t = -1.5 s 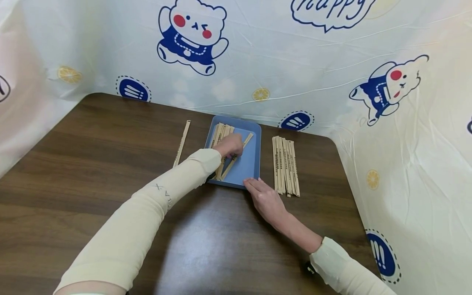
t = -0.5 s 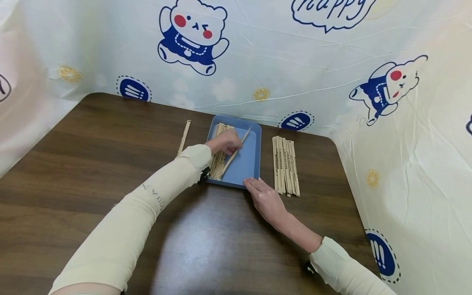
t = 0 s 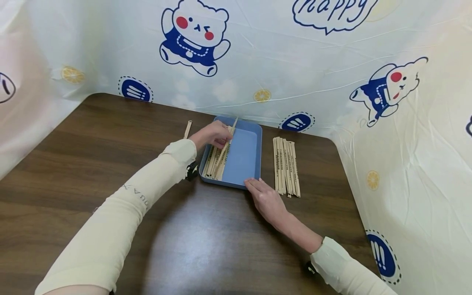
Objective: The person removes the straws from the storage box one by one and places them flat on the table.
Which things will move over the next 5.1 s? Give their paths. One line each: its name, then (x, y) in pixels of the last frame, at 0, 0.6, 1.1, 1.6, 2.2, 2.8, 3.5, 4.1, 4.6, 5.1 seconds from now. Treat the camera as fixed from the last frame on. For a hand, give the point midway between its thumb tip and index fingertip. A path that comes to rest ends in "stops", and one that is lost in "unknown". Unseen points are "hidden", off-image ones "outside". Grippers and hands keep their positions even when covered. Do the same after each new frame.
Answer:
paper-wrapped straw: (226, 145) (197, 140) (183, 140) (179, 145) stops
left hand: (221, 137) (192, 132) (177, 137) (174, 141) (175, 139) (207, 132) (222, 137) (226, 139) (229, 142) (231, 148)

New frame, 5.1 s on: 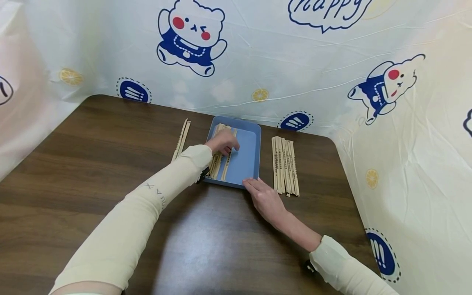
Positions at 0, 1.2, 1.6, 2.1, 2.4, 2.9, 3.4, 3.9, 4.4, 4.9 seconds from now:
paper-wrapped straw: (229, 155) (232, 158) (231, 156) (227, 146) (218, 142) (195, 140) (180, 142) (176, 145) stops
left hand: (229, 148) (229, 151) (227, 148) (222, 139) (211, 132) (191, 130) (176, 132) (171, 138) (170, 139) (176, 134)

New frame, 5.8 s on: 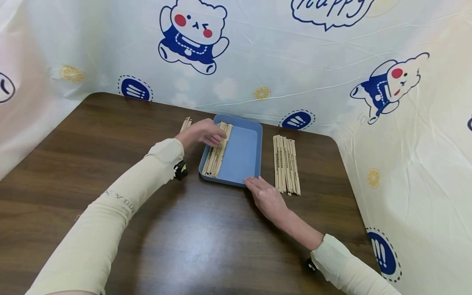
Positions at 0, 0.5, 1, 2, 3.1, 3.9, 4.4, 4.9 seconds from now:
paper-wrapped straw: (225, 151) (225, 151) (230, 153) (232, 154) (235, 153) (213, 135) (194, 135) (185, 136)
left hand: (216, 134) (221, 138) (225, 140) (229, 147) (228, 149) (208, 129) (189, 131) (180, 132)

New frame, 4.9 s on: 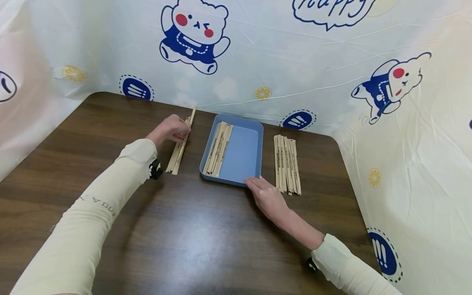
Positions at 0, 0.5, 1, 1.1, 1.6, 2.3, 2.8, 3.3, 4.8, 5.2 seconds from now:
paper-wrapped straw: (186, 135) (176, 139) stops
left hand: (181, 132) (171, 136) (169, 138) (169, 138) (189, 128) (221, 132) (226, 140) (228, 143) (223, 145) (223, 144)

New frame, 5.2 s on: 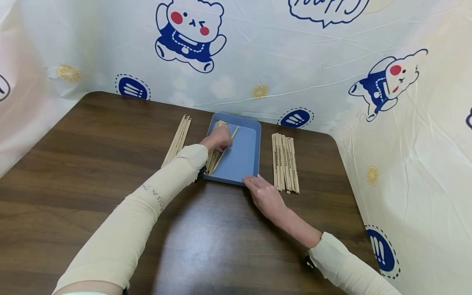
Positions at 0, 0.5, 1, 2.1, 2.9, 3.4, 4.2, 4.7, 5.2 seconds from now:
paper-wrapped straw: (225, 151) (225, 146) (215, 140) (181, 137) (168, 143) stops
left hand: (220, 143) (218, 139) (213, 128) (177, 129) (166, 133) (165, 135) (165, 134) (182, 123) (203, 123)

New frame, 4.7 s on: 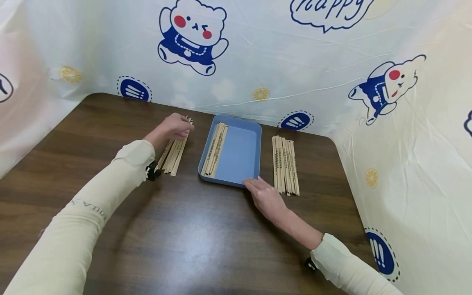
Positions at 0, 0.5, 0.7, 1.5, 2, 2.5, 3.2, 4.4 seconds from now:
left hand: (184, 125) (205, 125) (211, 128) (223, 136) (224, 136) (222, 142) stops

